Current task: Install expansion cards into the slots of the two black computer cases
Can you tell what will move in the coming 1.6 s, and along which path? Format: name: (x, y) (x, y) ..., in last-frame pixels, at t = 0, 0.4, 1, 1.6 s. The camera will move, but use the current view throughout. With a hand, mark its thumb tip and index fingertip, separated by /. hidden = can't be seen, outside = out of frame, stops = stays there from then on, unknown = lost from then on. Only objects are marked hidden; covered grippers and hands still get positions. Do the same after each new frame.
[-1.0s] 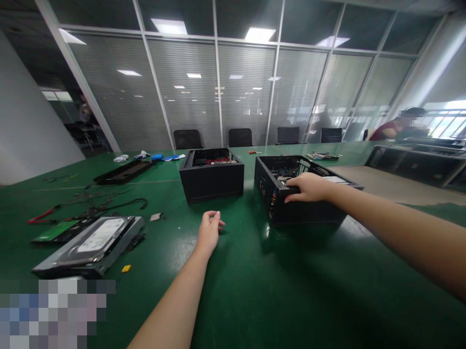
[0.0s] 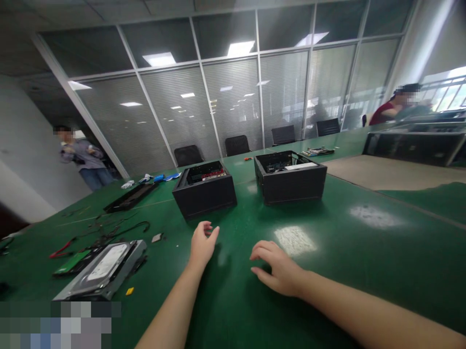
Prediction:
black computer case with red card: (205, 188) (205, 188) (204, 190) (213, 208)
left hand: (217, 227)/(212, 224) (216, 197)/(202, 180) (213, 186)/(198, 189) (218, 214)/(202, 217)
right hand: (257, 271)/(253, 263) (258, 254)/(255, 250) (261, 247)/(258, 244) (270, 225)/(269, 222)

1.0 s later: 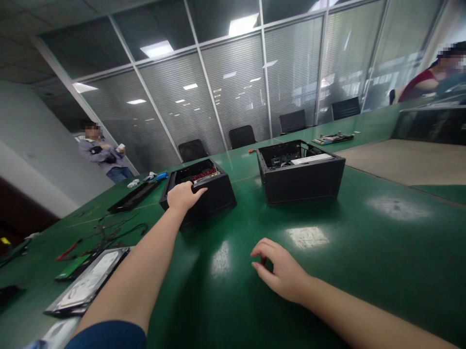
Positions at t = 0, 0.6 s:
black computer case with red card: (199, 192) (204, 216)
left hand: (207, 189)/(192, 191) (206, 227)/(190, 228)
right hand: (259, 266)/(254, 261) (271, 238)/(270, 233)

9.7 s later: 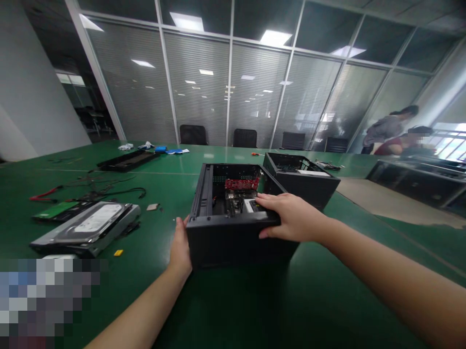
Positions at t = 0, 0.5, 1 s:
black computer case with red card: (239, 215) (227, 174) (229, 173)
right hand: (262, 237)/(255, 199) (233, 178)/(244, 163) (268, 164)/(275, 158)

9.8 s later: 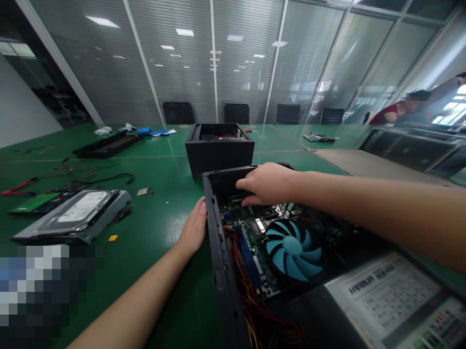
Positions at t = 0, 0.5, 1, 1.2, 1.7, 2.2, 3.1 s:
black computer case with blue fan: hidden (316, 269) (339, 242) (350, 229) (312, 174) (303, 161) (303, 157)

